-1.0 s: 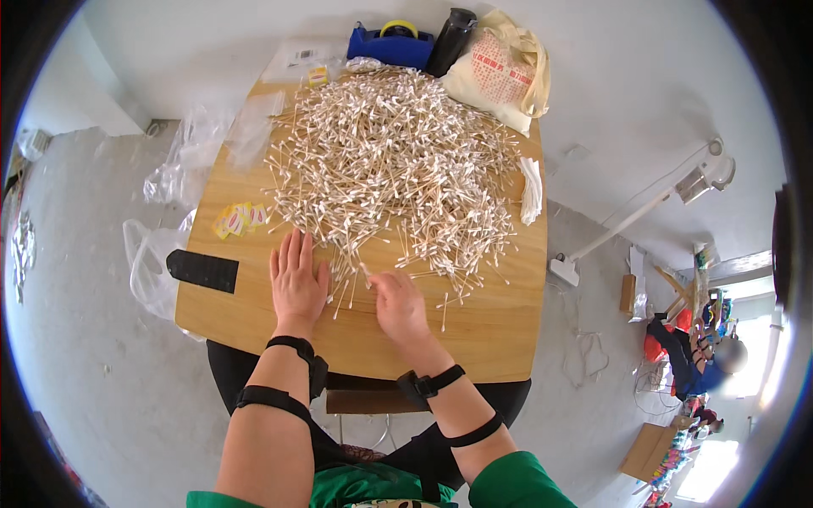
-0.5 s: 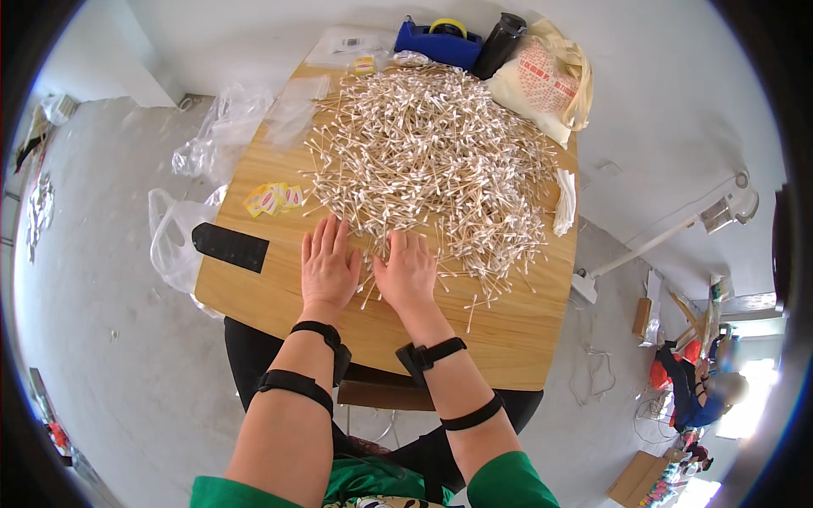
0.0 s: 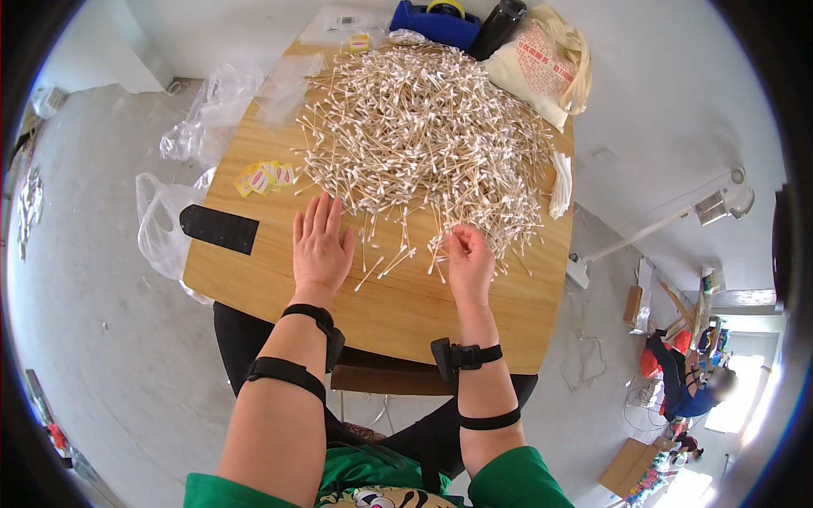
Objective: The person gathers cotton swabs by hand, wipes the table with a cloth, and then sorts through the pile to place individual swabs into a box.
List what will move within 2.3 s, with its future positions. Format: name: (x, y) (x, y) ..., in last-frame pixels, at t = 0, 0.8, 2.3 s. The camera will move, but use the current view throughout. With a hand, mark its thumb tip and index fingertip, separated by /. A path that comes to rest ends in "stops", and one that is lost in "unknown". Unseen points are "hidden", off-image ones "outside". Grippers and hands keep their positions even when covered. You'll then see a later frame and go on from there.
small bunch of cotton swabs: (448, 236) (435, 242) (436, 252)
right hand: (446, 238)/(449, 231) (434, 244)/(437, 241) (441, 255)/(445, 253)

